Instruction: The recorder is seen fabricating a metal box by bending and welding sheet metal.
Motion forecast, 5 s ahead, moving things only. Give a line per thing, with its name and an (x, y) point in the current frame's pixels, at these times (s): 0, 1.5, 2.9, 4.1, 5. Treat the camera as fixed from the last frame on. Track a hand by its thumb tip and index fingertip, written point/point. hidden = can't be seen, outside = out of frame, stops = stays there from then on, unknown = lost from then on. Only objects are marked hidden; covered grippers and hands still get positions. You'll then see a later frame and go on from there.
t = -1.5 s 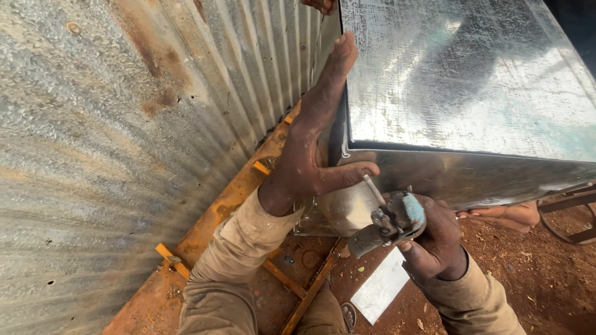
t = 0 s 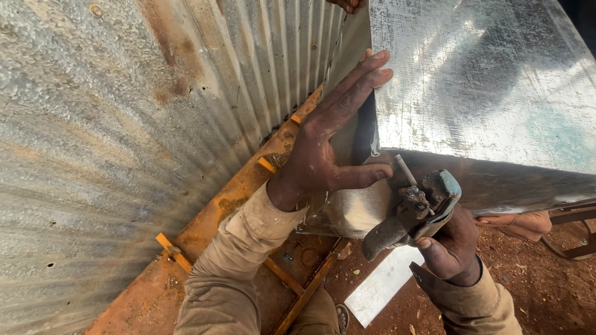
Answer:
galvanized sheet metal box: (466, 121) (460, 123) (470, 121) (461, 127) (479, 127)
welding electrode holder: (421, 209) (426, 205) (421, 207) (421, 199) (425, 178)
left hand: (389, 178)/(379, 84) (385, 183)/(384, 82) (381, 184)/(381, 85) (366, 170)/(354, 67) (369, 150)/(341, 55)
right hand: (422, 239)/(418, 203) (426, 235)/(417, 195) (425, 236)/(416, 197) (425, 234)/(414, 190) (426, 213)/(415, 175)

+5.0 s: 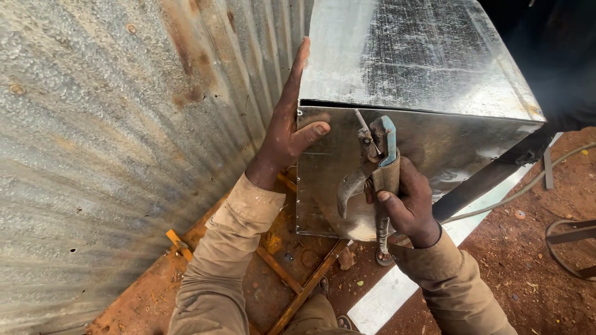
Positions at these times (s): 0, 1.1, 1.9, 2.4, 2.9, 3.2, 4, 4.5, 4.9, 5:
galvanized sheet metal box: (410, 112) (403, 115) (408, 115) (408, 116) (410, 115) (410, 116) (400, 118) (377, 111) (352, 108) (343, 110)
welding electrode holder: (382, 163) (385, 171) (382, 168) (382, 169) (384, 172) (382, 174) (381, 170) (377, 171) (368, 180) (363, 179)
left hand: (325, 133)/(300, 60) (332, 136)/(304, 57) (331, 137)/(308, 61) (331, 137)/(308, 61) (335, 137)/(307, 59) (334, 139)/(308, 60) (325, 129)/(302, 65) (314, 128)/(298, 72) (282, 122)/(298, 68) (269, 112)/(296, 69)
right hand: (381, 191)/(376, 162) (381, 196)/(381, 160) (380, 198)/(379, 163) (380, 196)/(381, 161) (382, 198)/(382, 163) (382, 200)/(381, 167) (380, 197)/(379, 161) (375, 200)/(377, 166) (362, 203)/(370, 176) (357, 202)/(368, 177)

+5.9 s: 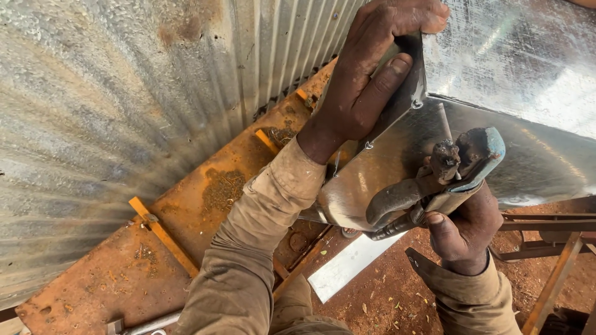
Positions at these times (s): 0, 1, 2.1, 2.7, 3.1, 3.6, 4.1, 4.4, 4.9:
galvanized sheet metal box: (484, 110) (505, 101) (502, 102) (503, 107) (505, 106) (502, 105) (503, 106) (502, 101) (508, 102)
left hand: (405, 57)/(437, 29) (407, 51)/(439, 30) (411, 57)/(441, 36) (414, 57)/(445, 35) (415, 57)/(446, 35) (411, 56)/(442, 36) (411, 55)/(444, 40) (408, 52)/(439, 41) (409, 49)/(439, 40)
right hand: (434, 212)/(442, 163) (432, 214)/(436, 176) (433, 218)/(438, 183) (434, 220)/(438, 183) (434, 221)/(441, 189) (433, 220)/(438, 185) (434, 218)/(441, 177) (429, 216)/(436, 180) (429, 208)/(432, 173)

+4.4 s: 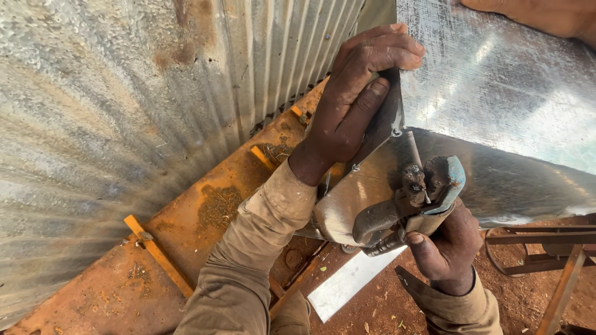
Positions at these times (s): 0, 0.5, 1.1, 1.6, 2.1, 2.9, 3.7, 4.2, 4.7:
galvanized sheet metal box: (470, 126) (474, 125) (477, 134) (464, 128) (468, 139) (461, 132) (455, 144) (460, 137) (386, 129)
welding electrode holder: (421, 203) (419, 204) (416, 208) (414, 209) (450, 243) (497, 290) (452, 266) (438, 259) (438, 232)
left hand: (383, 80)/(410, 70) (383, 78)/(409, 70) (374, 87)/(408, 74) (358, 98)/(396, 72) (357, 100)/(395, 74) (355, 100)/(392, 73) (354, 90)/(372, 63) (381, 106)/(381, 58) (341, 195)/(293, 148)
right hand: (414, 234)/(421, 197) (412, 226)/(416, 192) (416, 242)/(423, 201) (410, 236)/(412, 205) (404, 230)/(406, 195) (469, 305)/(479, 268) unknown

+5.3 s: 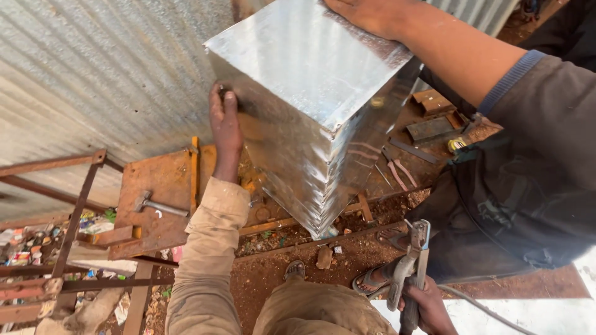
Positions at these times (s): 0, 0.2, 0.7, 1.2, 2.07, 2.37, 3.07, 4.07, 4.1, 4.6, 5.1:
galvanized sheet metal box: (312, 112) (316, 109) (306, 103) (302, 83) (290, 95) (295, 94) (276, 120) (268, 113) (269, 113) (268, 132) (264, 123)
welding electrode holder: (413, 262) (426, 262) (420, 258) (408, 225) (399, 131) (378, 174) (382, 171) (365, 208) (364, 208) (346, 208) (341, 216)
left hand: (230, 93)/(215, 79) (265, 103)/(253, 73) (276, 93)/(277, 84) (256, 34)/(259, 13) outside outside/(266, 8) outside/(271, 2) (329, 14)/(314, 28) (332, 14)/(316, 27) (307, 24)/(278, 28) (314, 36)/(292, 27)
right hand: (404, 286)/(399, 281) (414, 285)/(404, 276) (405, 279)/(397, 266) (357, 22)/(349, 11) (387, 37)/(359, 19) (411, 76)/(406, 83) (361, 180)/(363, 175) (338, 200)/(344, 191) (338, 201)/(343, 193) (326, 208)/(336, 196) (319, 215)/(332, 194)

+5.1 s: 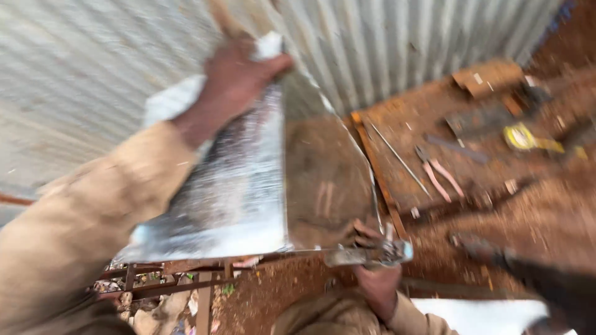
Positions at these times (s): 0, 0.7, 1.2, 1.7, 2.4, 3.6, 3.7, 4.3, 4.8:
galvanized sheet metal box: (261, 167) (264, 185) (346, 144) (313, 145) (305, 149) (318, 148) (320, 149) (308, 152) (281, 130)
welding electrode holder: (374, 254) (369, 301) (371, 273) (326, 263) (443, 250) hidden hidden outside hidden
left hand: (288, 61)/(265, 54) (343, 95)/(330, 75) unknown
right hand: (348, 254)/(361, 228) (335, 279)/(351, 254) (345, 248)/(364, 241) (309, 257)/(324, 237) (413, 251)/(420, 245) unknown

